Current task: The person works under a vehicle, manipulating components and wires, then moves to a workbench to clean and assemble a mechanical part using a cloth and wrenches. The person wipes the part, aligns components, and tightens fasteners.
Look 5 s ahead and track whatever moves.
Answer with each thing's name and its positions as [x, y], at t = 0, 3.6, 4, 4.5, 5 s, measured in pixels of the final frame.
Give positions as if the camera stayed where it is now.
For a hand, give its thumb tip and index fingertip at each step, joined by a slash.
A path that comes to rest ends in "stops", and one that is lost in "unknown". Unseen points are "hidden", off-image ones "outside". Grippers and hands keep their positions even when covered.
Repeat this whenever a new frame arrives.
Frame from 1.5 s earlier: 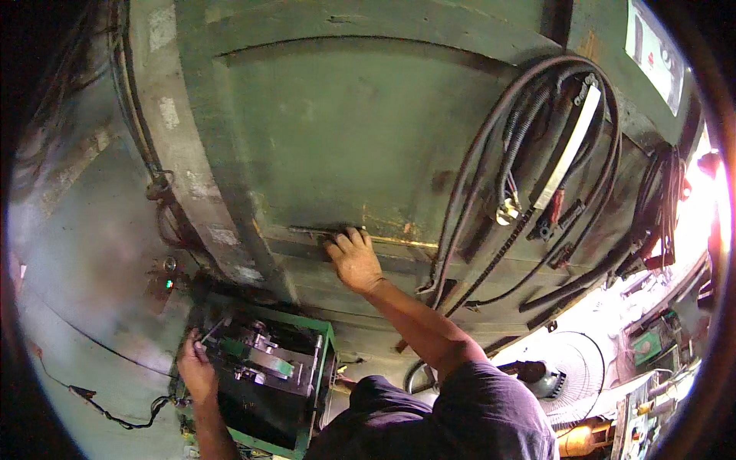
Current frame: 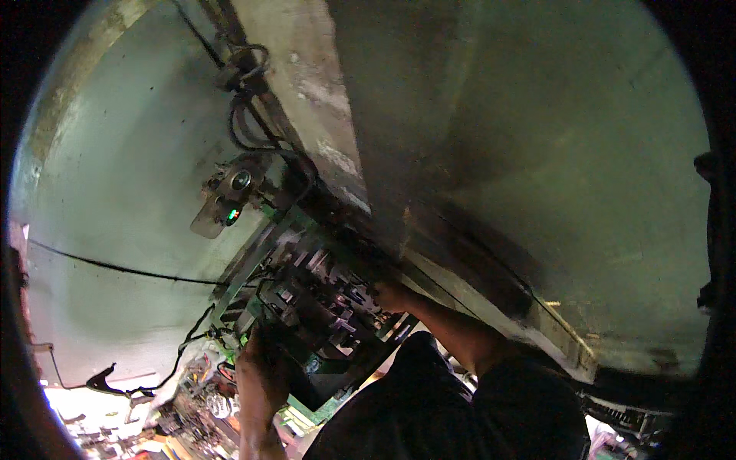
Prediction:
black rubber drive belt: hidden [402, 363] [441, 372] [398, 350] [335, 251]
green lever with black handle: [282, 343] [277, 363] [308, 330] [306, 319] [280, 318]
left hand: [284, 356]/[272, 315] [256, 335]/[241, 309] [308, 315]/[294, 308] [317, 315]/[301, 306] [306, 338]/[292, 326]
right hand: [371, 297]/[371, 294] [406, 379]/[408, 374] [445, 358]/[440, 344] [445, 342]/[449, 293] [345, 257]/[342, 236]

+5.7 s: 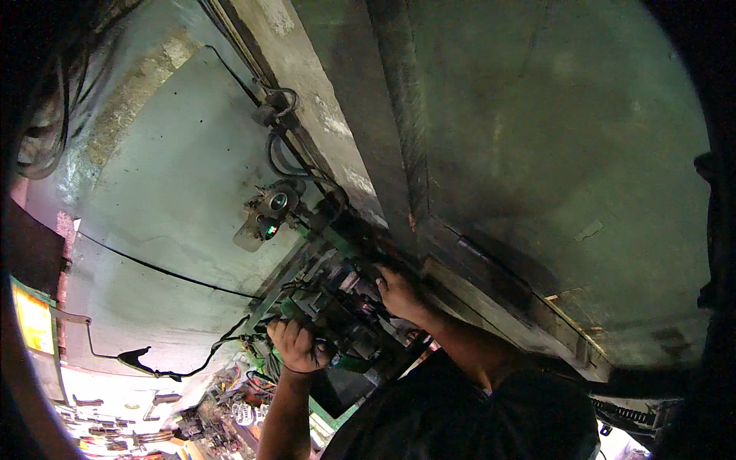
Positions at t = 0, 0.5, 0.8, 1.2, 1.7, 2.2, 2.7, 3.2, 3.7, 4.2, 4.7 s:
black rubber drive belt: [366, 276] [368, 294] [373, 298] [370, 299] [357, 288] hidden hidden hidden hidden hidden hidden
green lever with black handle: [306, 324] [304, 324] [304, 327] [303, 324] [323, 331] [319, 337] [302, 327] [305, 338] [291, 336] [291, 333] [291, 330]
left hand: [323, 341]/[308, 332] [323, 343]/[309, 332] [321, 342]/[308, 331] [319, 342]/[308, 323] [334, 330]/[319, 324] [338, 355]/[329, 335] [302, 329]/[282, 314] [292, 326]/[290, 319] [305, 339]/[296, 330] [326, 346]/[305, 337] [329, 347]/[307, 337]
right hand: [376, 280]/[373, 263] [374, 285]/[369, 264] [383, 291]/[376, 272] [378, 302]/[370, 285] [369, 297]/[362, 288] [378, 245]/[385, 239] [356, 256]/[352, 253] [352, 255]/[350, 252] [321, 256]/[320, 255] [279, 263]/[290, 265] [284, 275]/[289, 271]

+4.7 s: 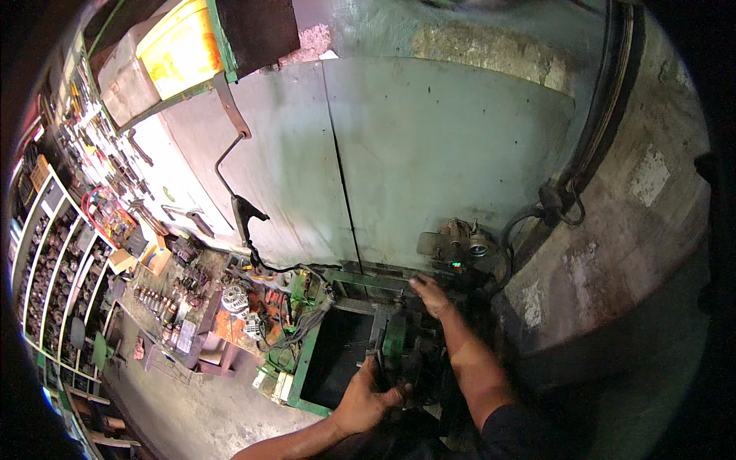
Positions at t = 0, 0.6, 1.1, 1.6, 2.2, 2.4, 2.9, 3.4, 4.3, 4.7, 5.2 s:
green lever with black handle: [394, 343] [398, 340] [414, 345] [387, 364] [393, 365] [393, 366] [392, 367] [393, 364] [401, 350] [411, 337] [420, 347]
large black clamp with cable: [244, 214] [244, 214] [244, 214] [253, 212] [321, 372] [337, 380] [344, 379] [351, 372] [325, 371] stops
left hand: [407, 385]/[396, 358] [408, 385]/[395, 355] [279, 288]/[247, 250] [286, 207]/[279, 226] [321, 377]/[316, 368] [343, 378]/[333, 371] [342, 376]/[336, 372] [345, 372]/[340, 366] [265, 408]/[258, 399] outside [263, 402]/[260, 399]
right hand: [407, 282]/[407, 278] [393, 295]/[398, 295] [437, 300]/[440, 292] [367, 357]/[389, 327] [377, 350]/[393, 326] [375, 350]/[391, 325] [370, 350]/[389, 325] [370, 349]/[389, 325] [385, 352]/[406, 328] [402, 349]/[427, 324] [410, 355]/[431, 334]

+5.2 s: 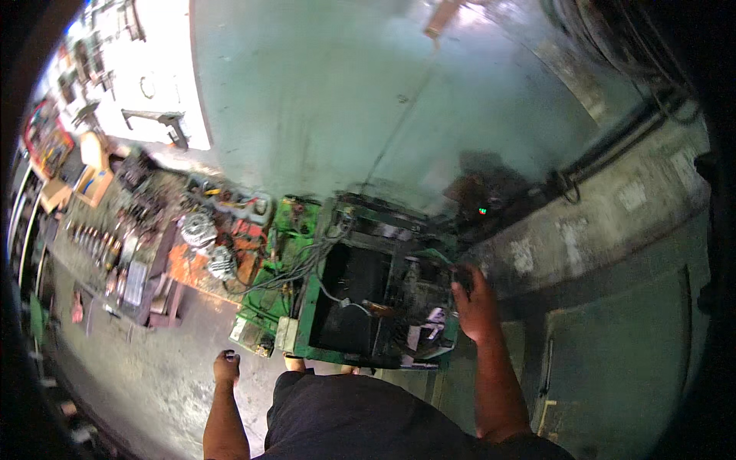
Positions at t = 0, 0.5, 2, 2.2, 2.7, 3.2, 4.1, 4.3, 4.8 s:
green lever with black handle: [458, 279] [459, 278] [464, 277] [465, 281] [464, 280] [457, 281] [448, 295] stops
test lead with small clip: hidden hidden [258, 279] [263, 280] [307, 249] [295, 272] [389, 315] [392, 297] [393, 298]
left hand: [238, 356]/[232, 353] [251, 320]/[248, 316] [268, 284]/[259, 289] [269, 287]/[260, 291] [305, 261]/[307, 258] [301, 279]/[296, 276] [360, 321]/[367, 301] [374, 293]/[372, 280] [389, 297]/[387, 290]
right hand: [453, 286]/[464, 268] [460, 287]/[464, 271] [461, 292]/[468, 280] [460, 294]/[467, 279] [457, 293]/[466, 273] [451, 292]/[463, 272] [438, 282]/[450, 261] stops

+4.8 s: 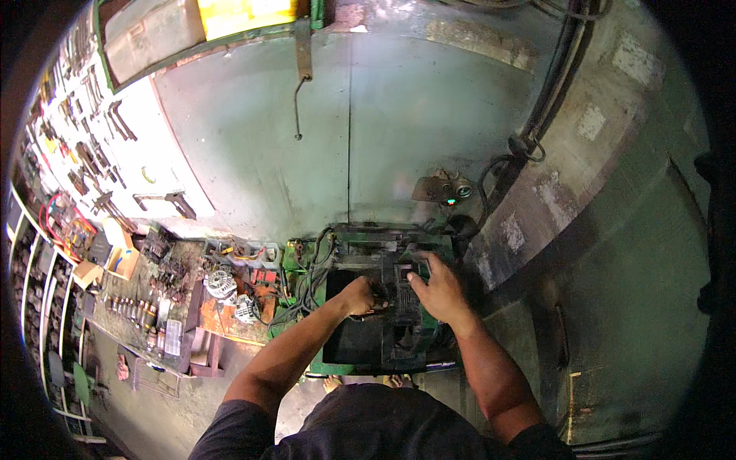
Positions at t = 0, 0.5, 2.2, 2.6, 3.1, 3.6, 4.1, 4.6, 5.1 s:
green lever with black handle: [425, 285] [429, 288] [425, 301] stops
left hand: [385, 305]/[385, 300] [392, 307]/[391, 298] [287, 343]/[302, 348] [295, 349]/[289, 338] [299, 355]/[289, 350] [299, 354]/[289, 351] [298, 355]/[288, 352] [297, 351]/[288, 341] [296, 352]/[286, 348]

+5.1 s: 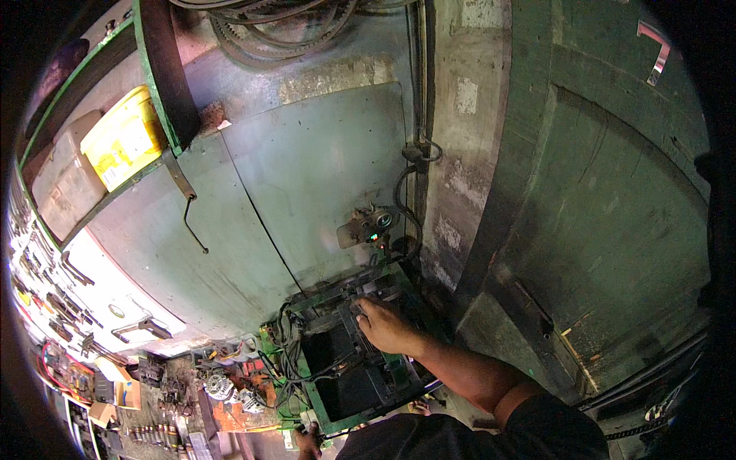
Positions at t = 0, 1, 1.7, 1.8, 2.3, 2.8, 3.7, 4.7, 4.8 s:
left hand: [311, 421]/[302, 421] [310, 420]/[303, 418] [311, 421]/[300, 422] [312, 421]/[300, 422] [311, 422]/[303, 421] [311, 421]/[302, 419] [334, 367]/[326, 355] [355, 379]/[347, 367] [353, 376]/[346, 366]

